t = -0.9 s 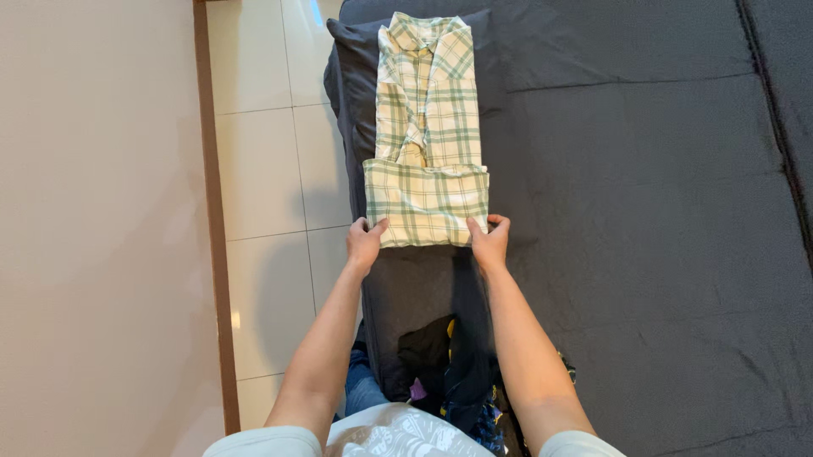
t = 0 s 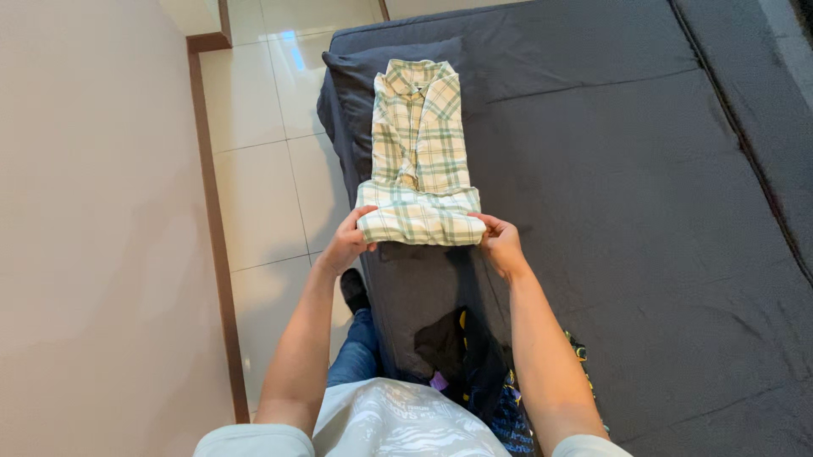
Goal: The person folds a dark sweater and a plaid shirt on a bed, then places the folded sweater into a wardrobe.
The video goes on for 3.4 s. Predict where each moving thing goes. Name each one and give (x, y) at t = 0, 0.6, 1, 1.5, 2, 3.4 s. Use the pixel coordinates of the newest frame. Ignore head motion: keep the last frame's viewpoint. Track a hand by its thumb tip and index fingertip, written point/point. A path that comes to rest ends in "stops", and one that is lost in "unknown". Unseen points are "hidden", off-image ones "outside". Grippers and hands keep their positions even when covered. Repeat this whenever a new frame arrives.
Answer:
green and cream plaid shirt: (420, 159) (412, 137) (407, 124) (404, 117) (404, 122) (403, 125)
left hand: (363, 239)/(379, 210) (362, 173)/(360, 168) (373, 157)/(351, 149) (367, 143)/(356, 149) (371, 167)/(356, 178) (370, 138)/(357, 142)
right hand: (477, 238)/(468, 217) (467, 170)/(465, 166) (457, 147)/(456, 156) (454, 136)/(457, 143) (451, 144)/(453, 160) (450, 137)/(468, 137)

